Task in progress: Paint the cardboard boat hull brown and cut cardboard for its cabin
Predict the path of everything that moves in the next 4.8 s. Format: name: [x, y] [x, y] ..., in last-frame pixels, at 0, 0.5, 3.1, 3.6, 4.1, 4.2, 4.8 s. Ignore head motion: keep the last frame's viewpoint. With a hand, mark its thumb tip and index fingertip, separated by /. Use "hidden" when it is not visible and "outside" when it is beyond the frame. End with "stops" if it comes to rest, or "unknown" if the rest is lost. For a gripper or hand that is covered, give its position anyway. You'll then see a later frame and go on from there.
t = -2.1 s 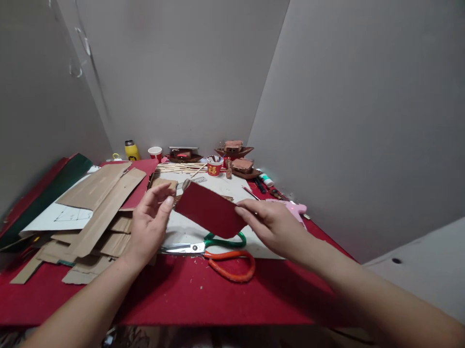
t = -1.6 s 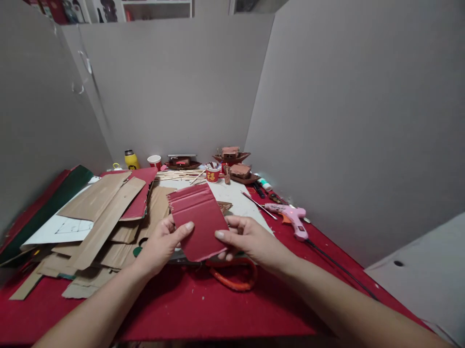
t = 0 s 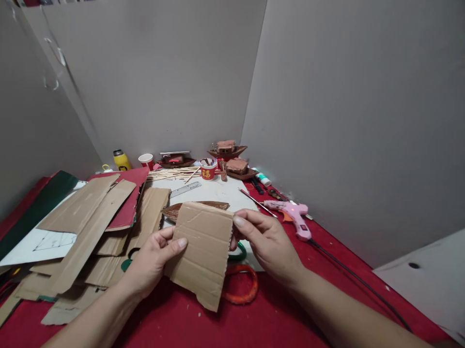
red and brown cardboard piece: [201, 253] [198, 277] [195, 293] [214, 341] [210, 323] [210, 322] [198, 341]
scissors with orange and green handles: [227, 269] [227, 269] [245, 285] [275, 306] [308, 329] [315, 334] [332, 339]
left hand: [188, 240]/[196, 230] [193, 246]/[200, 238] [176, 246]/[178, 226] [200, 289]/[206, 276] [199, 266]/[200, 252] [199, 265]/[200, 251] [205, 269]/[205, 270]
right hand: [232, 216]/[231, 234] [225, 230]/[227, 251] [238, 306]/[230, 305] unknown

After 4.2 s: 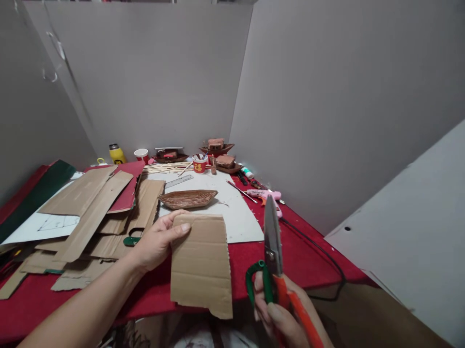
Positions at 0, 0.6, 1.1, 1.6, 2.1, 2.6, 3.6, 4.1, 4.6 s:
red and brown cardboard piece: [201, 265] [193, 276] [197, 276] [190, 215] [181, 211] [187, 221] [189, 229] [214, 192] [201, 225]
scissors with orange and green handles: [276, 271] [284, 266] [269, 225] [259, 216] [248, 190] [218, 194] [213, 230] stops
left hand: [193, 226]/[193, 219] [198, 228]/[198, 232] [187, 215]/[199, 234] [197, 232]/[200, 247] [180, 217]/[176, 199] [186, 214]/[189, 210] [189, 214]/[191, 214] [171, 198]/[177, 201] [194, 221]/[200, 217]
right hand: [268, 302]/[255, 292] [257, 286]/[248, 269] [236, 248]/[239, 239] [219, 227]/[228, 223] [222, 205]/[225, 206] [206, 207]/[208, 209] [209, 215]/[203, 195] [212, 197]/[205, 203] [204, 220]/[193, 223]

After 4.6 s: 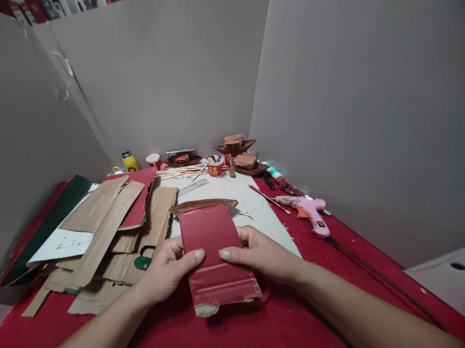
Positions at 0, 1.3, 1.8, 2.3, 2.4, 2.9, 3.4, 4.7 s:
red and brown cardboard piece: [217, 257] [218, 282] [221, 285] [222, 293] [222, 293] [225, 297] [224, 291] [226, 260]
left hand: [207, 252]/[215, 244] [208, 256]/[221, 245] [207, 253]/[220, 252] [206, 258]/[220, 252] [207, 258]/[221, 258] [204, 254]/[216, 255] [207, 254]/[215, 244] [178, 228]/[188, 248]
right hand: [220, 254]/[206, 253] [221, 265]/[207, 256] [219, 252]/[206, 246] [220, 261]/[205, 256] [220, 257]/[206, 252] [220, 257]/[204, 252] [220, 261]/[203, 252] [244, 258]/[223, 245]

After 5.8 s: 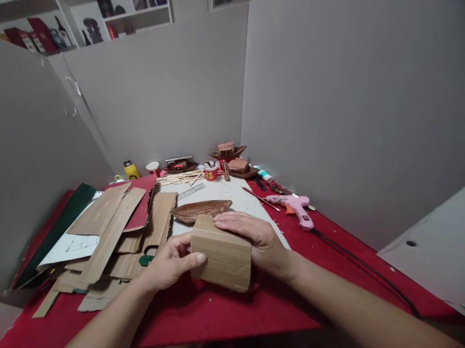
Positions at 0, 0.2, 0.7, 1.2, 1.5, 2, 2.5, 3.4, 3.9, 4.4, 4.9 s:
red and brown cardboard piece: [222, 254] [222, 256] [217, 246] [208, 196] [203, 200] [203, 203] [202, 203] [204, 207] [206, 208] [208, 209] [207, 198]
left hand: [207, 259]/[215, 240] [205, 260]/[214, 243] [206, 251]/[209, 236] [202, 195]/[198, 192] [192, 198]/[193, 198] [196, 204]/[189, 205] [192, 203]/[190, 207] [192, 208]/[191, 207] [194, 220]/[184, 198] [193, 221]/[186, 198] [192, 220]/[191, 201]
right hand: [227, 233]/[215, 228] [226, 240]/[215, 235] [224, 221]/[208, 218] [207, 187]/[204, 180] [202, 192]/[198, 187] [203, 194]/[200, 191] [202, 195]/[200, 193] [203, 202]/[200, 198] [204, 204]/[201, 200] [207, 207]/[204, 204] [205, 203]/[201, 199]

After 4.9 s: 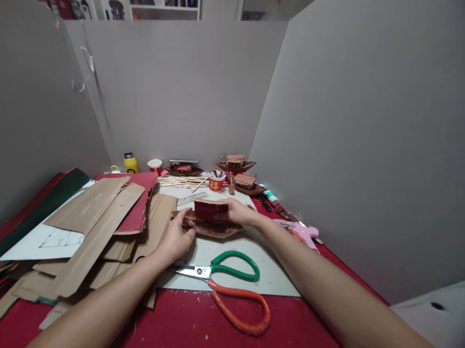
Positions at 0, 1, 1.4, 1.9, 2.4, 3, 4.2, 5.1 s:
red and brown cardboard piece: [211, 209] [209, 201] [199, 203] [170, 190] [160, 199] [171, 281] [170, 342] [150, 291]
scissors with orange and green handles: [211, 275] [211, 275] [211, 275] [210, 272] [261, 283] [254, 300] [263, 342] [298, 313]
left hand: [192, 231]/[194, 209] [184, 203]/[180, 202] [199, 215]/[196, 213] [184, 202]/[186, 202] [195, 211]/[191, 217] [246, 294]/[230, 290] outside/[239, 347] unknown
right hand: [209, 214]/[204, 209] [209, 201]/[205, 196] [205, 204]/[204, 207] [250, 305]/[232, 288] [273, 311]/[284, 315] outside/[270, 345] outside [312, 346]/[324, 346]

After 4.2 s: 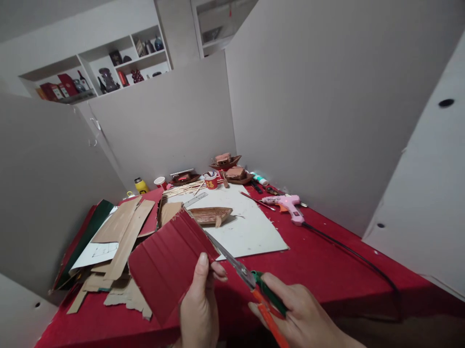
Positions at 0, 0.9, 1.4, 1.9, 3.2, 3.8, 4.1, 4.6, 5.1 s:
red and brown cardboard piece: [172, 263] [166, 258] [164, 256] hidden [177, 261] [183, 263] [185, 264] [184, 262] [188, 272]
scissors with orange and green handles: [253, 283] [279, 261] [269, 227] [263, 329] [266, 280] [268, 287] [268, 288] [268, 294] [270, 299]
right hand: [247, 303]/[262, 305] [283, 274]/[298, 277] [271, 229]/[288, 239] [290, 333]/[300, 336] [275, 315]/[276, 310] [271, 319]/[280, 319] [269, 317]/[281, 320] [270, 319]/[284, 329] [268, 326]/[292, 336]

